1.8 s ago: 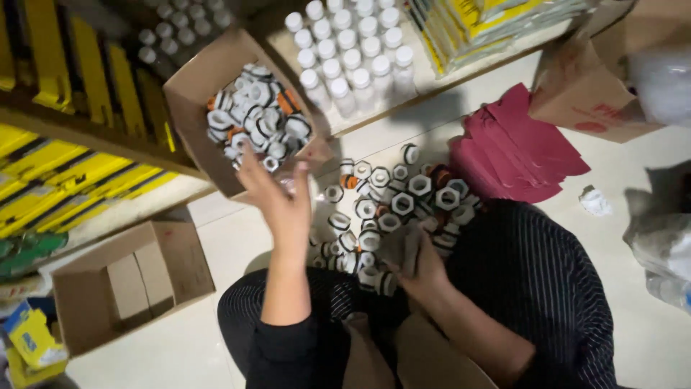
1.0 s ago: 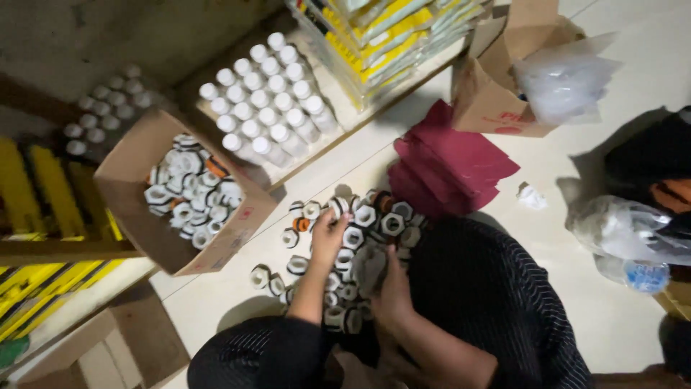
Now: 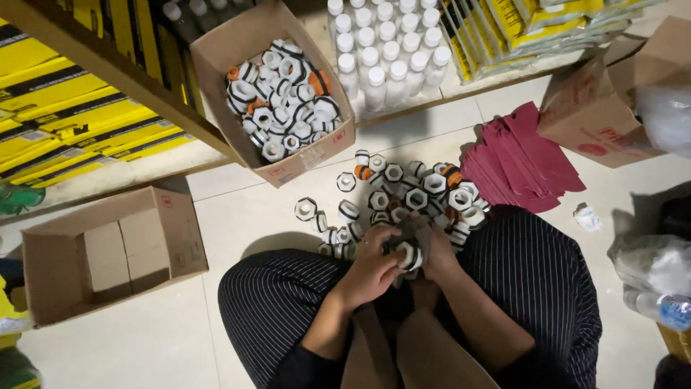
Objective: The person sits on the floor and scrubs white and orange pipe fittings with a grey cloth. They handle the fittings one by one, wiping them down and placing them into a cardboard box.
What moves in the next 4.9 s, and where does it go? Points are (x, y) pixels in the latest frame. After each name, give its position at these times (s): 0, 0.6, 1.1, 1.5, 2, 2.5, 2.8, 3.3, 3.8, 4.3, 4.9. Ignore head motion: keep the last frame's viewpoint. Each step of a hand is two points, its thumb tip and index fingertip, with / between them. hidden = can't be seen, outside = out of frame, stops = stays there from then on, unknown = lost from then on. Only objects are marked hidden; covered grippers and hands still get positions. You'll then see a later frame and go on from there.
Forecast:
grey cloth: (412, 236) (405, 240) (399, 244) (402, 240) (404, 233) (406, 243) (397, 245) (400, 245) (401, 246) (387, 244) (324, 253)
white pipe fitting with black ring: (408, 256) (394, 240) (388, 236) (390, 233) (399, 247) (399, 239) (393, 242) (391, 234) (393, 235) (354, 250) (307, 268)
left hand: (408, 266)/(401, 262) (410, 256)/(401, 259) (403, 251)/(399, 255) (395, 246)/(388, 255) (391, 238)/(395, 253) (393, 235)/(392, 253) (381, 233)/(391, 229) (395, 237)/(391, 243) (396, 228)/(395, 238) (377, 227)/(377, 230) (279, 271)/(306, 260)
right hand: (428, 215)/(415, 215) (397, 231)/(403, 230) (393, 227)/(396, 233) (399, 206)/(402, 225) (394, 204)/(406, 218) (401, 203)/(403, 221) (397, 214)/(393, 226) (393, 205)/(409, 223) (402, 214)/(406, 222) (388, 209)/(398, 208) (302, 241)/(318, 229)

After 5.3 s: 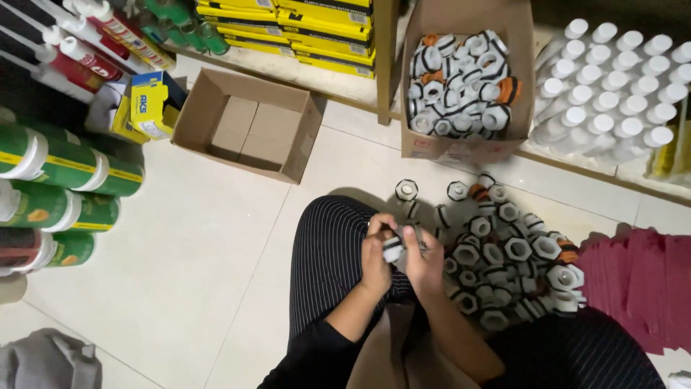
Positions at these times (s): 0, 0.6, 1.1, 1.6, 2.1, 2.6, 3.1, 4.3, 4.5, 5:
grey cloth: (411, 243) (398, 253) (396, 251) (492, 247) (489, 230) (483, 241) (510, 276) (486, 241) (494, 250) (487, 249)
white pipe fitting with black ring: (393, 250) (385, 250) (382, 236) hidden hidden hidden hidden hidden hidden hidden
white pipe fitting with black ring: (406, 190) (406, 190) (406, 190) (408, 191) (409, 192) (465, 246) (492, 282) (467, 246) (470, 255) (471, 257)
left hand: (376, 240)/(402, 235) (381, 220)/(393, 227) (371, 212)/(390, 215) (477, 116)/(450, 77) (408, 203)/(405, 198) (465, 258)/(472, 242) (501, 298)/(493, 284) (471, 262)/(475, 253) (478, 271)/(470, 266) (481, 275)/(474, 264)
right hand: (408, 228)/(401, 238) (400, 240)/(397, 230) (379, 256)/(402, 245) (490, 247)/(500, 239) (494, 228)/(499, 230) (488, 227)/(501, 232) (518, 250)/(524, 260) (467, 247)/(494, 230) (492, 238)/(497, 241) (486, 239)/(492, 248)

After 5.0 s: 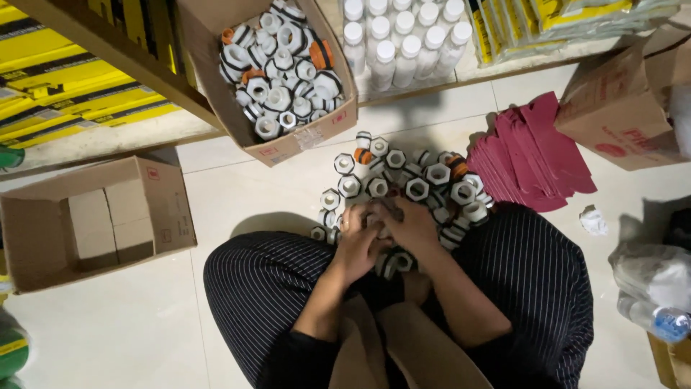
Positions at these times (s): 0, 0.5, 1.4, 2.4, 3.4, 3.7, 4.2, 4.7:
grey cloth: (387, 210) (395, 208) (397, 196) (428, 177) (382, 204) (390, 201) (402, 189) (389, 205)
white pipe fitting with black ring: (379, 225) (381, 229) (316, 123) hidden hidden hidden hidden hidden
white pipe fitting with black ring: hidden hidden hidden (357, 152) (376, 215) (381, 218) (381, 207) (373, 216)
left hand: (392, 238)/(382, 231) (401, 244)/(385, 236) (333, 146)/(316, 124) (366, 171)/(368, 158) (379, 225)/(380, 193) (396, 223)/(391, 200) (386, 217)/(381, 200) (375, 207)/(383, 202)
right hand: (378, 204)/(393, 204) (390, 187)/(400, 220) (396, 170)/(402, 185) (437, 164)/(421, 177) (384, 196)/(388, 204) (406, 184)/(396, 193) (397, 182)/(410, 184) (373, 202)/(391, 218)

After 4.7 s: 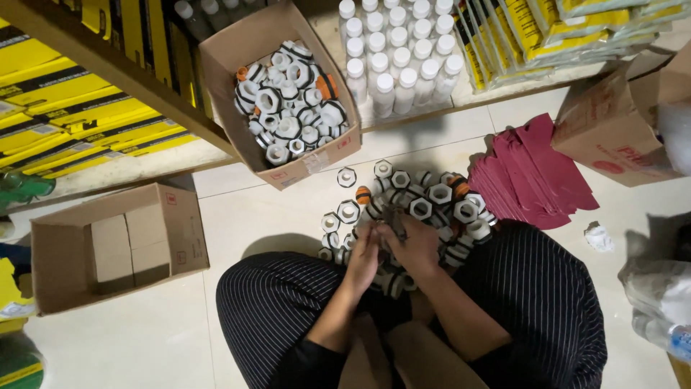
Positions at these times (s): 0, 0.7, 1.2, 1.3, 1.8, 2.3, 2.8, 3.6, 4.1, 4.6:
grey cloth: (393, 225) (384, 228) (428, 215) (433, 208) (408, 198) (405, 207) (396, 220) (396, 219) (389, 233) (388, 233)
white pipe fitting with black ring: (347, 177) (347, 177) (347, 177) (347, 177) (347, 177) (350, 189) (376, 239) (376, 234) stops
left hand: (380, 227)/(388, 222) (364, 232)/(372, 231) (290, 142)/(246, 120) (332, 166)/(302, 152) (350, 197)/(349, 178) (352, 197)/(346, 196) (383, 248)/(380, 246) (386, 252)/(386, 241) (381, 243)/(378, 235) (383, 249)/(377, 239)
right hand: (378, 222)/(396, 236) (377, 223)/(389, 227) (441, 191)/(424, 206) (451, 193)/(434, 201) (436, 198)/(416, 193) (399, 203)/(412, 189) (392, 219)/(400, 204) (386, 219)/(405, 208) (379, 237)/(394, 220) (383, 242)/(397, 220)

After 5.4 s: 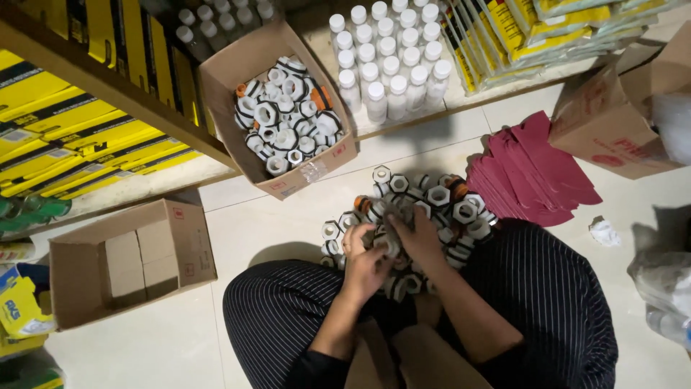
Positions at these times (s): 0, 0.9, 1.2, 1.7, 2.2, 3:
grey cloth: (397, 221) (379, 244) (395, 226) (399, 224) (431, 203) (429, 195)
white pipe fitting with black ring: (383, 242) (363, 232) (375, 233) (378, 232) hidden hidden
left hand: (394, 256)/(388, 251) (355, 233)/(363, 226) (373, 241)/(363, 235) (377, 243)/(367, 219) (330, 147)/(283, 132) (385, 186)/(377, 180)
right hand: (386, 212)/(411, 204) (384, 250)/(382, 224) (392, 225)/(395, 216) (391, 217)/(412, 207) (438, 196)/(436, 199) (434, 189)/(428, 199)

